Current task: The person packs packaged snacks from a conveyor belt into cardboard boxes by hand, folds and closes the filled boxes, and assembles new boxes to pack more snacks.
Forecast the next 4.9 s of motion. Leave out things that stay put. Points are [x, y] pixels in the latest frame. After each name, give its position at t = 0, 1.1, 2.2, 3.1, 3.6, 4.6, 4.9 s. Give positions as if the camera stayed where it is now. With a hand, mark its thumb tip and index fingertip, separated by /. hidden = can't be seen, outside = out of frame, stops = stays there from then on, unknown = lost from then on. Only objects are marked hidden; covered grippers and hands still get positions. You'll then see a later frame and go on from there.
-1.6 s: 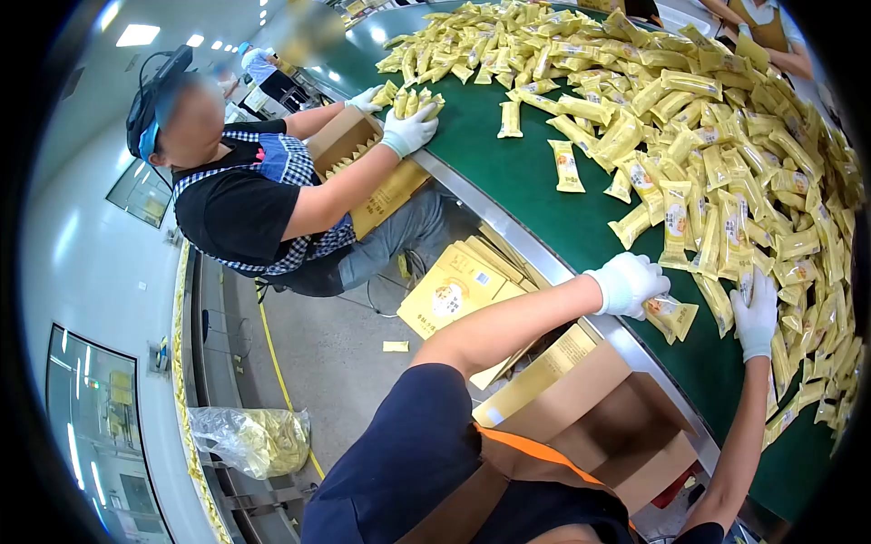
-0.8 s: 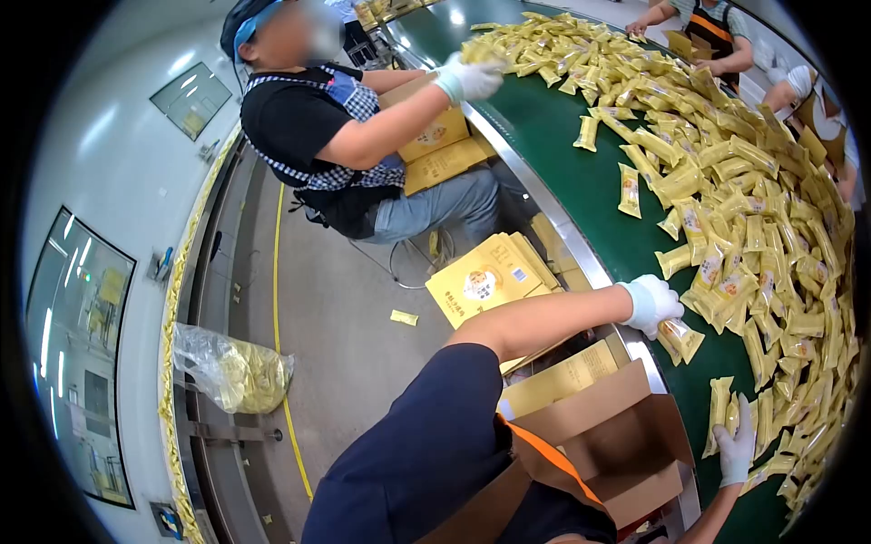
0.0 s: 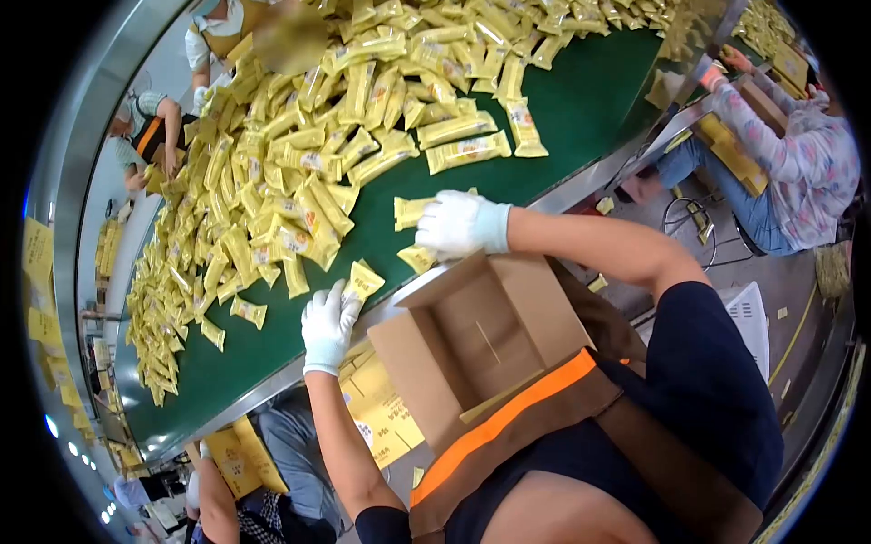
bunch of yellow snack packets: [359, 283] hidden [336, 209] [369, 204] [370, 214] [383, 223] [383, 225]
bunch of yellow snack packets: [422, 228] [458, 210] [453, 173] [514, 117] [525, 157] [483, 186] [481, 166]
left hand: [357, 302]/[341, 283] [404, 199]/[372, 193] [357, 226]/[320, 213] [386, 229]/[356, 202] [387, 236]/[351, 204] [398, 252]/[342, 202] [398, 256]/[347, 202]
right hand: [436, 253]/[434, 239] [475, 236]/[468, 197] [465, 187]/[464, 165] [489, 103]/[495, 98] [544, 182]/[530, 132] [506, 207]/[468, 154] [501, 187]/[475, 137]

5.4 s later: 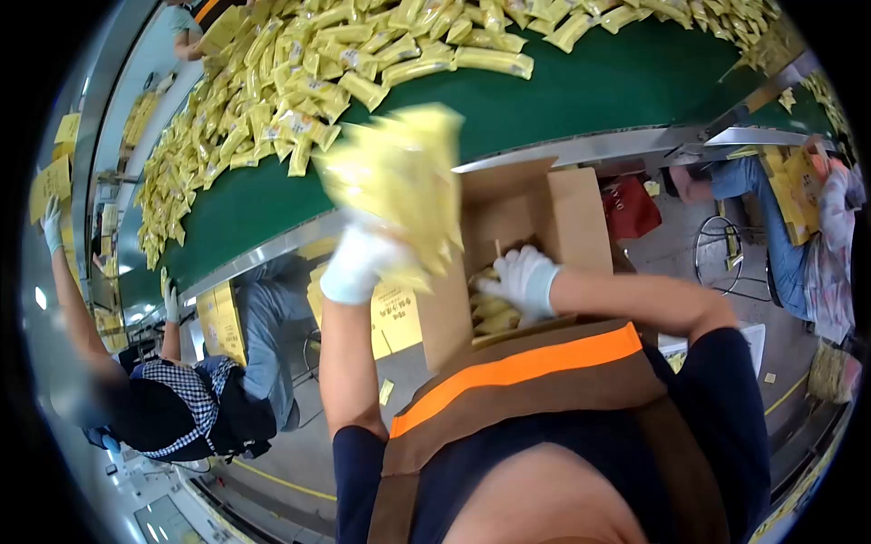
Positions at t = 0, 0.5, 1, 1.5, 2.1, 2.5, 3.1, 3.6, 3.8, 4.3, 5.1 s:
bunch of yellow snack packets: [395, 184] [521, 226] [518, 213] stops
bunch of yellow snack packets: [493, 305] [518, 312] [533, 280] stops
bunch of yellow snack packets: hidden hidden hidden [354, 117] [377, 80] [474, 120] [447, 137] [457, 141] [446, 149] [385, 144] [342, 133]
bunch of yellow snack packets: hidden hidden hidden hidden [558, 81] [531, 68] [544, 84] [540, 51] [523, 80] [600, 53] [634, 93]
left hand: [401, 233]/[421, 160] [514, 247]/[529, 202] [338, 135]/[289, 116] [369, 111]/[345, 102] [401, 101]/[386, 87] [460, 134]/[464, 103] [450, 160]/[433, 126] [451, 157]/[441, 127] [448, 166]/[425, 126] [399, 172]/[371, 144] [359, 138]/[323, 102]
right hand: [518, 315]/[488, 283] [544, 312]/[519, 302] [488, 117]/[467, 106] [408, 71]/[395, 50] [570, 94]/[578, 72] [539, 77]/[562, 43] [558, 92]/[580, 84] [529, 38]/[543, 35] [515, 80]/[527, 59] [593, 37]/[592, 44] [634, 107]/[620, 62]

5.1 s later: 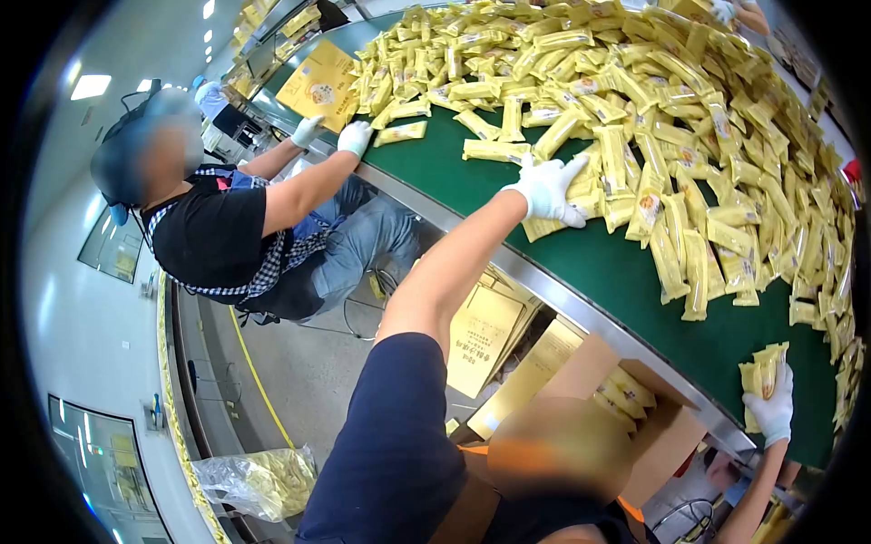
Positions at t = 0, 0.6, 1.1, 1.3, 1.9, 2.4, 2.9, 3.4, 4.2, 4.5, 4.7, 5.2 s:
bunch of yellow snack packets: [572, 201] [561, 200] [570, 227] [581, 237] [593, 305] [642, 436] [656, 428] [656, 428] [656, 428] [656, 428] [656, 428] hidden
bunch of yellow snack packets: [764, 377] [771, 371] [755, 365] [754, 359] [630, 446] [555, 456] [581, 462] [581, 462] [581, 462] [581, 462] [581, 462] hidden
bunch of yellow snack packets: hidden hidden hidden hidden hidden hidden [714, 324] [671, 297] [710, 342] [680, 305] [700, 364] [662, 456]
bunch of yellow snack packets: hidden hidden hidden hidden hidden hidden hidden [720, 298] [746, 338] [777, 384] [627, 462] [602, 494]
left hand: [582, 226]/[580, 157] [579, 223]/[566, 158] [596, 261]/[582, 196] [595, 271]/[576, 199] [598, 352]/[633, 299] [619, 456]/[672, 436] [639, 451]/[673, 445] [639, 300]/[671, 279] [679, 344]/[694, 313] [668, 308]/[675, 288] [684, 351]/[696, 321] [625, 471]/[667, 445]
right hand: [754, 401]/[780, 359] [761, 395]/[784, 355] [745, 393]/[780, 350] [741, 399]/[779, 345] [652, 492]/[657, 461] [567, 498]/[565, 465] [652, 508]/[643, 482] [706, 313]/[708, 283] [746, 358]/[761, 332] [763, 409]/[765, 376] [651, 481]/[657, 464] [611, 528]/[617, 508]

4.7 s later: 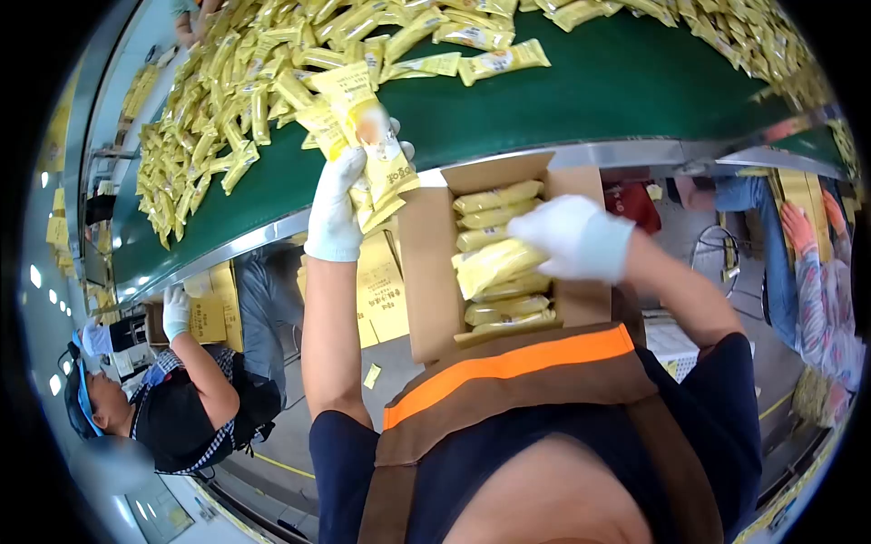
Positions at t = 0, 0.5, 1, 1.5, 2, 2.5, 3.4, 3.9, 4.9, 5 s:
yellow cardboard box: [504, 261] [504, 261] [462, 272] hidden hidden hidden hidden hidden hidden hidden
yellow cardboard box: [537, 236] [537, 236] [537, 236] [537, 236] [537, 236] [537, 236] [537, 236] [539, 219] [558, 223] [555, 239]
bunch of yellow snack packets: [361, 143] [519, 230] [481, 245] hidden hidden hidden hidden hidden hidden hidden
bunch of yellow snack packets: [501, 265] [513, 311] [469, 335] hidden hidden hidden hidden hidden hidden hidden
left hand: [355, 149]/[379, 118] [523, 273]/[530, 217] [354, 202]/[349, 173] [445, 255]/[400, 233] [438, 248]/[400, 231] [451, 246]/[409, 231] [450, 244]/[417, 226] [453, 272]/[454, 243] [500, 314]/[562, 301] [511, 345]/[559, 312]
right hand: [540, 260]/[527, 240] [557, 332]/[535, 310] [554, 293]/[552, 269] unknown

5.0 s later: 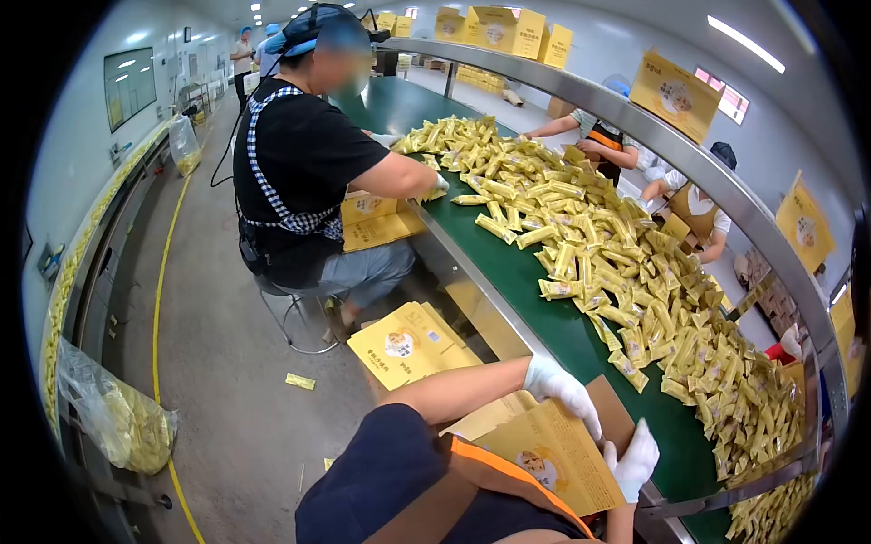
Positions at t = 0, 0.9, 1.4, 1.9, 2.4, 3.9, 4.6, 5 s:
yellow cardboard box: [555, 456] [591, 456] [566, 451] [556, 456] [581, 467] stops
bunch of yellow snack packets: hidden hidden hidden hidden hidden [597, 364] [602, 381] [629, 384]
bunch of yellow snack packets: hidden hidden hidden hidden hidden [682, 441] [647, 442] [695, 442]
left hand: [589, 415]/[595, 436] [542, 414]/[548, 403] [570, 431]/[584, 409] [537, 420]/[553, 397] [572, 299]/[568, 276] [591, 373]/[607, 372] [595, 383]/[602, 369] [617, 392]/[634, 369]
right hand: [616, 444]/[636, 425] [635, 467]/[640, 453] [565, 456]/[572, 444] [586, 472]/[586, 471] [713, 362]/[722, 365] [680, 459]/[689, 445] [645, 457]/[658, 442] [694, 440]/[688, 447]

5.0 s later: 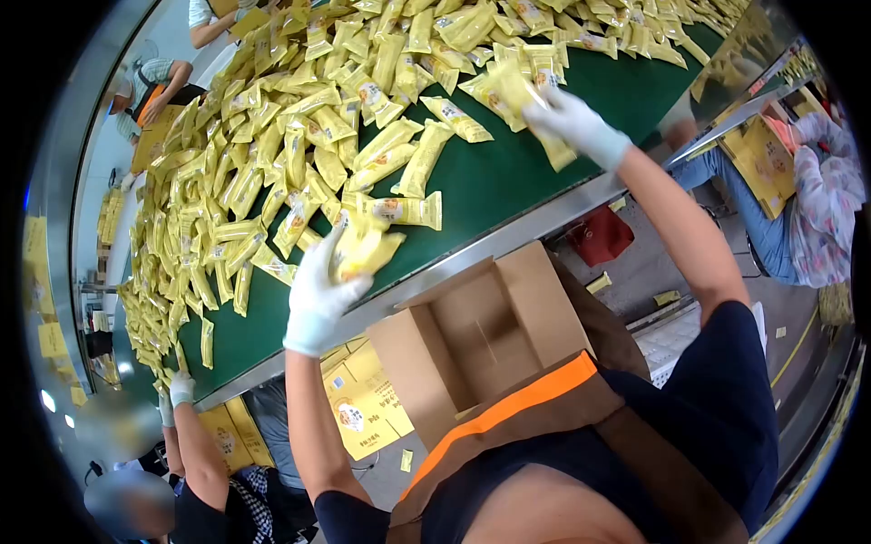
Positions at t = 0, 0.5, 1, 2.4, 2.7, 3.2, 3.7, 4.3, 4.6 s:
bunch of yellow snack packets: [362, 249] [427, 238] [427, 236] [412, 217] [358, 254] [488, 308] [505, 296] [492, 299] [492, 299]
bunch of yellow snack packets: [528, 106] [513, 152] [533, 77] [505, 145] [500, 359] [498, 389] [518, 387] [523, 346] [523, 346]
bunch of yellow snack packets: hidden hidden hidden hidden hidden hidden hidden [290, 231] [330, 189]
left hand: [369, 282]/[341, 230] [431, 269]/[410, 214] [430, 270]/[394, 209] [427, 252]/[374, 194] [418, 326]/[386, 244] [492, 333]/[495, 279] [503, 325]/[505, 275] [301, 228]/[273, 228] [340, 194]/[313, 181]
right hand: [520, 117]/[532, 112] [524, 180]/[526, 131] [512, 68]/[541, 63] [498, 166]/[503, 107] [529, 361]/[487, 343] [504, 387]/[471, 371] [544, 376]/[528, 371] [390, 70]/[387, 55] [357, 142]/[362, 118]

